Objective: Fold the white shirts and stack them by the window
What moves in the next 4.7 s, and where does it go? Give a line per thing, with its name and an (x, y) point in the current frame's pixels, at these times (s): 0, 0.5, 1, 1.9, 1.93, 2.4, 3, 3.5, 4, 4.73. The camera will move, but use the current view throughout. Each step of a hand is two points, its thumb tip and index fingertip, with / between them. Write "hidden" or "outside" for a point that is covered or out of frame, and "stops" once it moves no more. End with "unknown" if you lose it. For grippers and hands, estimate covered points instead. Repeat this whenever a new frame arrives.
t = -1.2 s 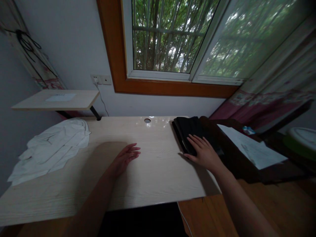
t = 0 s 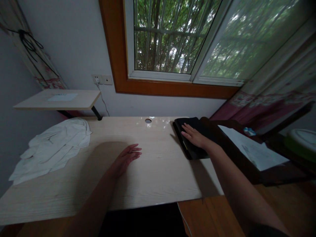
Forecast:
right hand: (183, 133)/(181, 126) (187, 123)/(189, 120) (192, 133)/(192, 126) (189, 149)/(187, 137) (189, 149)/(187, 137) (180, 132)/(179, 126) (184, 122)/(186, 119) (187, 128)/(189, 123) (188, 144)/(188, 135) (176, 151)/(172, 147)

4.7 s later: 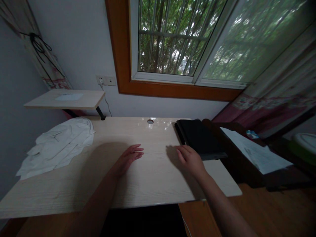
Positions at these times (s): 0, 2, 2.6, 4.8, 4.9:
white shirt: (66, 140) (66, 138) (89, 149) (142, 150) (141, 150)
left hand: (137, 154)/(139, 146) (62, 139)/(55, 135) (116, 135)/(111, 134) (101, 130)/(96, 125) (110, 134)/(107, 129)
right hand: (178, 152)/(173, 148) (166, 152)/(162, 148) (166, 153)/(161, 148) (185, 144)/(181, 137) (182, 146)/(178, 141)

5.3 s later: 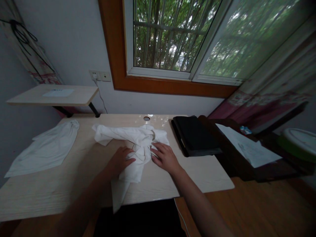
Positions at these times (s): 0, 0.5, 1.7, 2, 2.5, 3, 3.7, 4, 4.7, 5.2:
white shirt: (136, 148) (134, 150) (137, 147) (136, 149) (132, 146) (133, 148) (143, 153) (144, 153) (141, 149) (137, 144)
left hand: (133, 159)/(135, 155) (111, 167)/(104, 169) (135, 141)/(138, 134) (136, 137)/(139, 131) (132, 137)/(134, 131) (121, 158)/(128, 149) (117, 147)/(121, 142) (123, 164)/(128, 156) unknown
right hand: (154, 157)/(150, 150) (161, 148)/(161, 138) (167, 146)/(165, 143) (152, 154)/(149, 151) (148, 154)/(143, 154) (148, 145)/(141, 140) (161, 150)/(161, 153) (171, 140)/(168, 140) (168, 137)/(165, 134) (162, 143)/(163, 135)

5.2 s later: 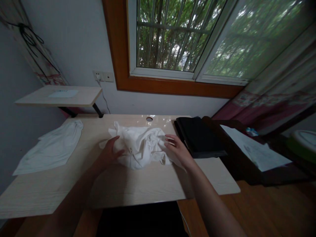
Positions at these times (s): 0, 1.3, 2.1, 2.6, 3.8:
white shirt: (140, 145) (137, 134) (140, 137) (135, 147) (135, 144)
right hand: (166, 144)/(166, 136) (160, 139)/(159, 133) (171, 138)/(168, 137) (186, 142)/(181, 142) (177, 125)/(174, 123)

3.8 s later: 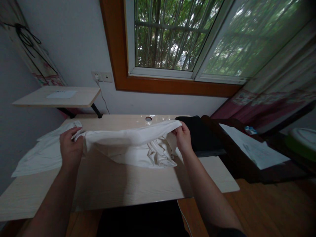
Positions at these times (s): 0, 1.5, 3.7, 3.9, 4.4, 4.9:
white shirt: (134, 144) (130, 144) (142, 146) (142, 146) (139, 148) (142, 168)
left hand: (84, 136)/(83, 129) (142, 151)/(148, 147) (113, 133)/(119, 134) (121, 142)/(121, 132) (121, 159)/(124, 150) (126, 156)/(130, 152)
right hand: (176, 124)/(173, 123) (180, 127)/(181, 126) (183, 135)/(172, 135) (178, 134)/(168, 135) (170, 141)/(168, 135) unknown

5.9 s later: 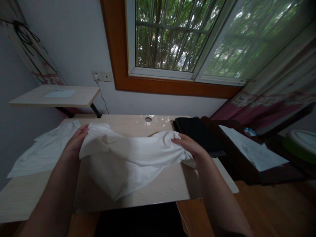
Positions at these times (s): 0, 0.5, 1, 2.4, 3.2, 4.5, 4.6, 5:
white shirt: (131, 157) (130, 146) (131, 145) (134, 134) (132, 151) (129, 177) stops
left hand: (89, 128)/(90, 126) (102, 132)/(96, 124) (115, 180)/(120, 165) (116, 148)/(121, 143) (90, 139)/(89, 139) (98, 192)/(89, 205) unknown
right hand: (171, 140)/(170, 137) (157, 133)/(158, 125) (152, 167)/(149, 157) (148, 147)/(146, 145) (183, 134)/(179, 135) (156, 169)/(152, 171) (157, 159)/(154, 161) (159, 149)/(159, 141)

